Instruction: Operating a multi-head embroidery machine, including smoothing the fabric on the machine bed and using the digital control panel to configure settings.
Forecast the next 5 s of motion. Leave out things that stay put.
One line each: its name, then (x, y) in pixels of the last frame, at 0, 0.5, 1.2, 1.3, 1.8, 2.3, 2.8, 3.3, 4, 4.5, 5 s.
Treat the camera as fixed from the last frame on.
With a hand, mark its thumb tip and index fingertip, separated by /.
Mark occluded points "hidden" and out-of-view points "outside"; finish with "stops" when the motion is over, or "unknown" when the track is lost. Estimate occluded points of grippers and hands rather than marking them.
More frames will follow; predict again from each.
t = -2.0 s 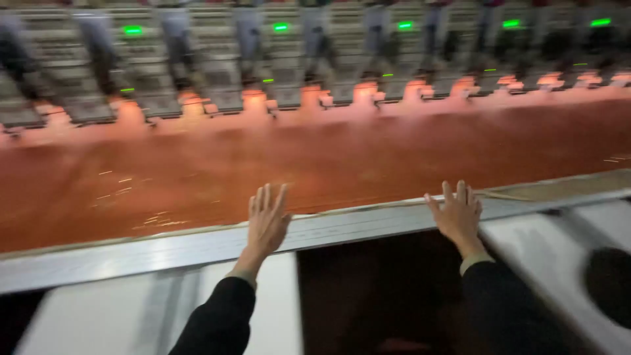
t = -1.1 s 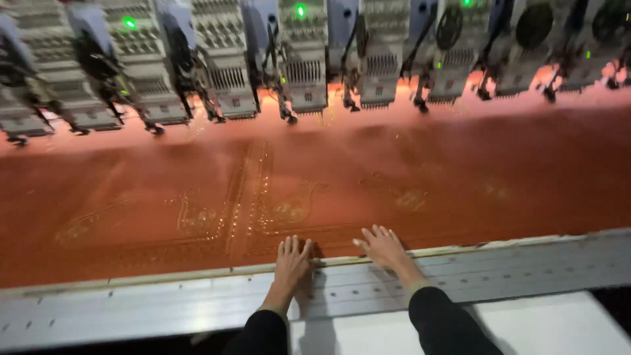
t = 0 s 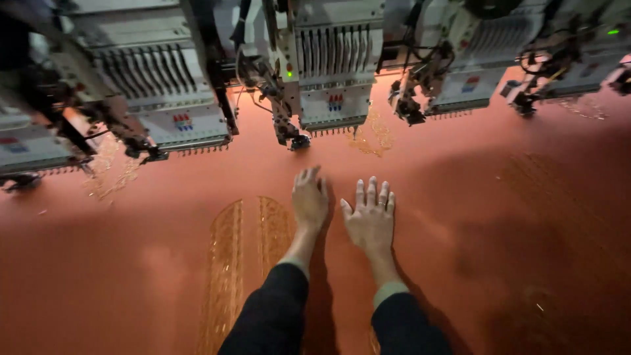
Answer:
left hand: (321, 179)/(321, 167) (319, 135)/(323, 134) (326, 135)/(328, 143) (336, 125)/(342, 127) (327, 196)/(322, 182) (231, 206)/(222, 194) (204, 161)/(201, 154) (197, 162)/(199, 162) (183, 170)/(186, 167) (31, 308)/(20, 290) (68, 328)/(62, 300)
right hand: (342, 201)/(361, 184) (354, 186)/(371, 167) (354, 189)/(372, 169) (358, 188)/(376, 168) (415, 185)/(429, 169) (313, 193)/(329, 176) (224, 195)/(231, 206) (235, 199)/(235, 197) (238, 190)/(246, 185) (205, 231)/(224, 212) (215, 241)/(227, 219)

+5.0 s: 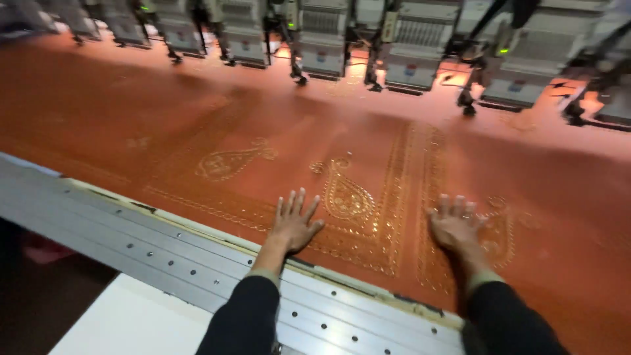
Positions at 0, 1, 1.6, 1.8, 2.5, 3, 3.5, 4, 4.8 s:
left hand: (326, 220)/(318, 198) (291, 185)/(294, 166) (315, 142)/(320, 138) (326, 123)/(329, 119) (326, 113)/(327, 116) (340, 105)/(328, 111) (278, 131)/(281, 130) (260, 114)/(263, 111) (299, 90)/(296, 90)
right hand: (430, 209)/(445, 193) (396, 237)/(423, 230) (325, 157)/(349, 156) (320, 146)/(344, 144) (313, 155)/(335, 150) (313, 159)/(336, 152) (341, 169)/(360, 161) (326, 134)/(350, 133) (290, 129)/(306, 119)

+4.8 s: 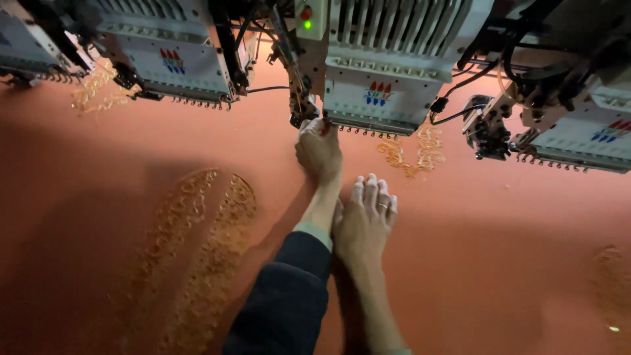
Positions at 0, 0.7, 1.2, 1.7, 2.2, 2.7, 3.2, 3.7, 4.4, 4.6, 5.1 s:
left hand: (336, 124)/(332, 124) (298, 133)/(306, 141) (299, 137)/(308, 140) (311, 91)/(317, 101) (330, 112)/(329, 116) (328, 122)/(327, 122) (316, 128)/(315, 124) (308, 141)/(316, 143) (320, 157)/(326, 136) (322, 164)/(328, 151) (318, 161)/(326, 149)
right hand: (335, 204)/(361, 182) (320, 156)/(319, 149) (321, 129)/(321, 131) (335, 136)/(328, 137) (335, 138)/(334, 138) (337, 139)/(337, 135) (325, 168)/(321, 170) (332, 157)/(329, 149) (337, 161)/(330, 143) (336, 166)/(331, 147) (332, 164)/(329, 146)

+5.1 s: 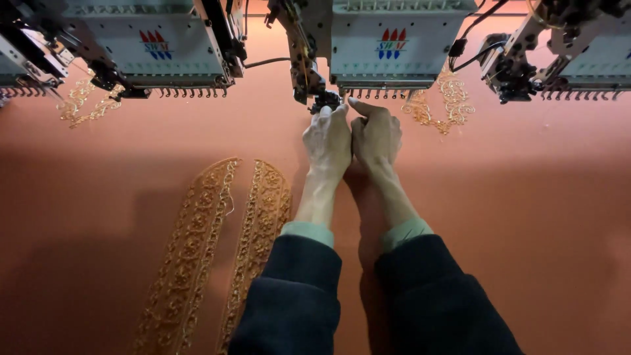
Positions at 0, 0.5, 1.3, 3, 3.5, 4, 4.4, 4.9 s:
thin orange embroidery thread: hidden hidden (373, 162) hidden (259, 176) (347, 129) (332, 136) (333, 142)
left hand: (340, 122)/(347, 109) (348, 127)/(345, 108) (331, 138)/(331, 139) (252, 66)/(258, 82) (233, 87)/(236, 96) (262, 103)/(264, 94) (293, 102)/(300, 97) (309, 95)/(316, 83)
right hand: (361, 119)/(352, 100) (353, 121)/(346, 103) (369, 133)/(370, 123) unknown

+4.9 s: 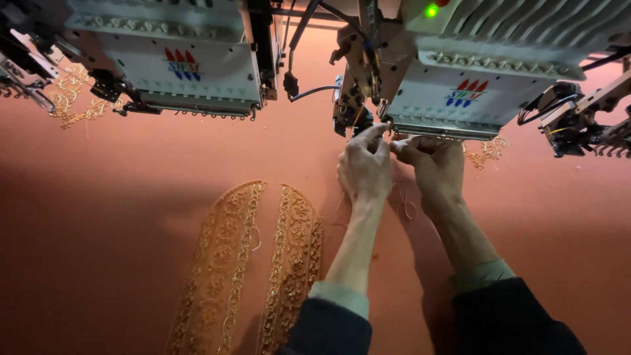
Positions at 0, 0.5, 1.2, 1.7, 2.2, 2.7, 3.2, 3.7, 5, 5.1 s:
thin orange embroidery thread: (404, 200) (403, 200) (410, 205) (401, 202) (398, 203) (393, 200) (390, 195) (396, 193) (379, 177) (380, 180)
left hand: (380, 142)/(386, 127) (384, 140)/(388, 135) (295, 192)/(310, 191) (294, 190)/(309, 188) (292, 190)/(306, 185) (293, 185)/(308, 183) (376, 141)/(382, 133) (390, 134)/(392, 131) (282, 156)/(279, 178) (273, 168)/(299, 176)

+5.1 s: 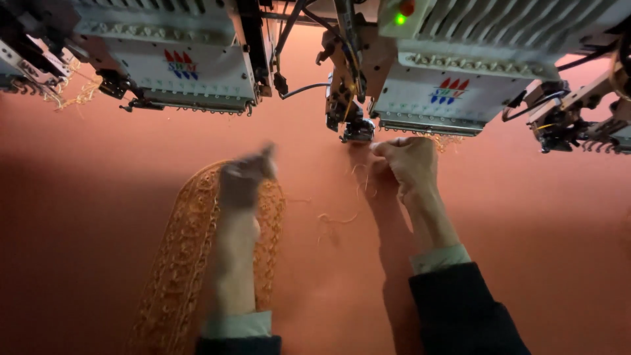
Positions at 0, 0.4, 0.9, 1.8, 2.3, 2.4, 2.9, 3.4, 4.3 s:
thin orange embroidery thread: (362, 177) (356, 198) hidden hidden hidden hidden hidden hidden hidden
left hand: (259, 167)/(283, 173) (201, 162)/(206, 150) (359, 243)/(375, 245) (444, 125)/(456, 131) (442, 278)/(443, 227) (453, 304)/(471, 257) (238, 210)/(243, 232) (186, 106)/(182, 114) (174, 90)/(169, 83)
right hand: (372, 151)/(377, 152) (378, 159)/(377, 151) (393, 196)/(388, 188) (441, 221)/(431, 232) (474, 229)/(456, 193) (468, 233)/(457, 201) (356, 260)/(367, 212) (232, 212)/(253, 176) (237, 211)/(257, 174)

